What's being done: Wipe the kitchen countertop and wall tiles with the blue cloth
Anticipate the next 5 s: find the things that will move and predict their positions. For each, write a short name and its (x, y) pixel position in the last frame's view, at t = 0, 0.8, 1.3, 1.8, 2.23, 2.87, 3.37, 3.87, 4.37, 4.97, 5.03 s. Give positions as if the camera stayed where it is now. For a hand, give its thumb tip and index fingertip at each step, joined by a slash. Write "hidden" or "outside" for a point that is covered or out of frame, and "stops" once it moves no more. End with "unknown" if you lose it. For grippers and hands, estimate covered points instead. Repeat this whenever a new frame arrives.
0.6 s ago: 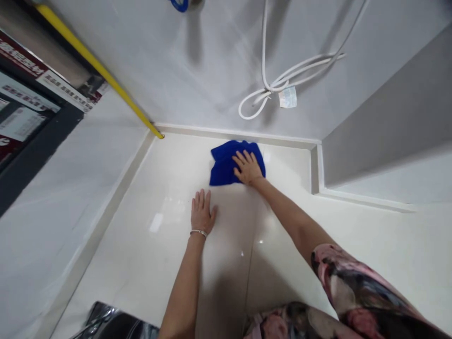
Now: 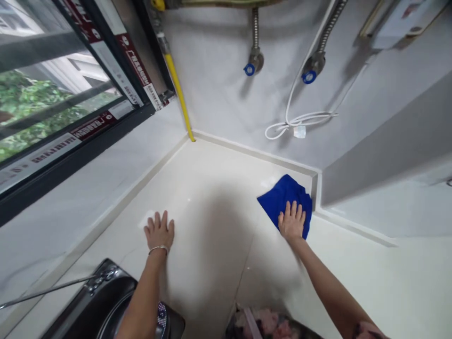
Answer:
blue cloth: (287, 204) (217, 153) (170, 183) (191, 226) (224, 183) (144, 218) (144, 255) (212, 226) (206, 278) (154, 250) (153, 251)
left hand: (173, 221)/(166, 213) (166, 230)/(157, 222) (168, 231)/(159, 223) (164, 233)/(157, 226) (190, 243)/(193, 230) (195, 245)/(192, 226) unknown
right hand: (283, 213)/(289, 202) (206, 156)/(211, 148) (161, 195)/(159, 186) (196, 245)/(183, 237) (222, 196)/(220, 181) (135, 239)/(126, 228) (157, 268)/(139, 277) (224, 248)/(208, 240) (216, 301)/(193, 304) (146, 268)/(135, 258) (147, 268)/(136, 258)

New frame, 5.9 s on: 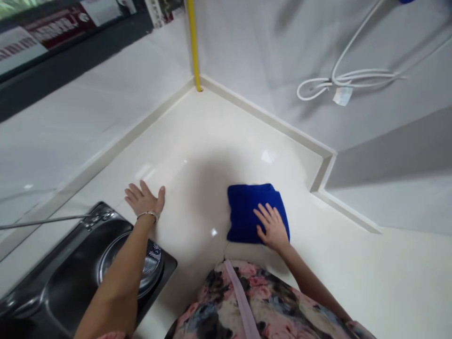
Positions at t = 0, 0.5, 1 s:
blue cloth: (256, 213) (296, 154) (225, 118)
right hand: (259, 224)/(253, 209) (287, 152)/(298, 149) (216, 120)/(221, 111)

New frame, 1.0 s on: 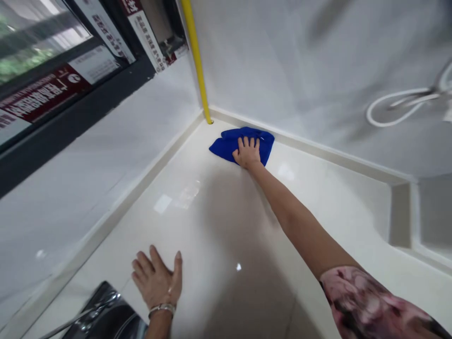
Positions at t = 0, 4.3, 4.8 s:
blue cloth: (244, 146) outside outside
right hand: (235, 150)/(239, 138) outside outside

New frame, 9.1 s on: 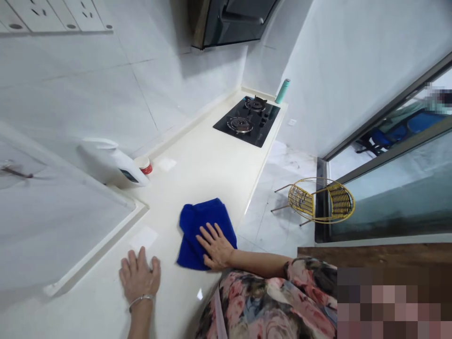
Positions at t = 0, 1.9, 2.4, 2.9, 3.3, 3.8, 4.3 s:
blue cloth: (206, 234) (188, 160) (170, 233) (193, 235) (172, 204) (165, 201) (166, 255)
left hand: (152, 257)/(141, 249) outside outside outside outside outside outside
right hand: (203, 257)/(197, 235) (181, 171)/(182, 161) (169, 259)/(160, 241) (204, 238)/(189, 227) (173, 208)/(166, 196) (165, 209)/(160, 198) (179, 256)/(165, 248)

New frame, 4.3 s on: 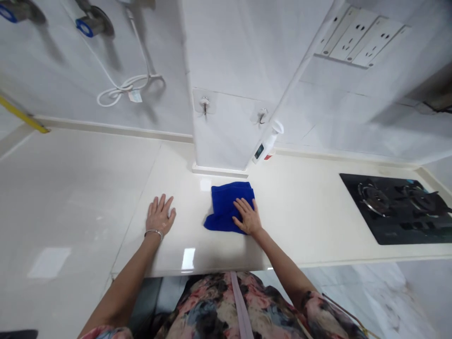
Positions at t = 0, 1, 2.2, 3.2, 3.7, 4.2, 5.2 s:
blue cloth: (231, 207) (205, 189) (238, 194) (219, 192) (248, 196) (184, 193) (180, 156)
left hand: (173, 210)/(171, 199) (123, 211)/(119, 199) (114, 199)/(108, 192) (113, 198)/(107, 193) (113, 199)/(109, 193) (114, 200)/(108, 193) (114, 203)/(107, 195)
right hand: (235, 217)/(234, 203) (199, 188)/(209, 180) (233, 193)/(244, 185) (218, 193)/(215, 182) (244, 196)/(251, 188) (181, 197)/(186, 183) (176, 161)/(184, 151)

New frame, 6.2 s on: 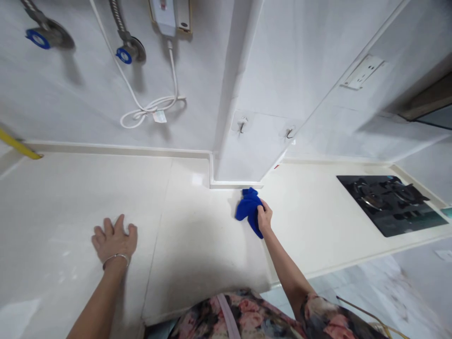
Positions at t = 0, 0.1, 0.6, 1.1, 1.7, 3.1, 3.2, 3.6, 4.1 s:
blue cloth: (250, 210) (259, 206) (250, 189) (227, 193) (217, 195) (203, 201) (200, 201) (268, 201) (199, 209)
right hand: (260, 206)/(256, 200) (267, 204)/(266, 197) (244, 192)/(254, 184) (219, 198)/(226, 185) (222, 203)/(216, 192) (198, 215)/(195, 202) (203, 215)/(199, 201) (266, 209)/(269, 198) (206, 221)/(199, 208)

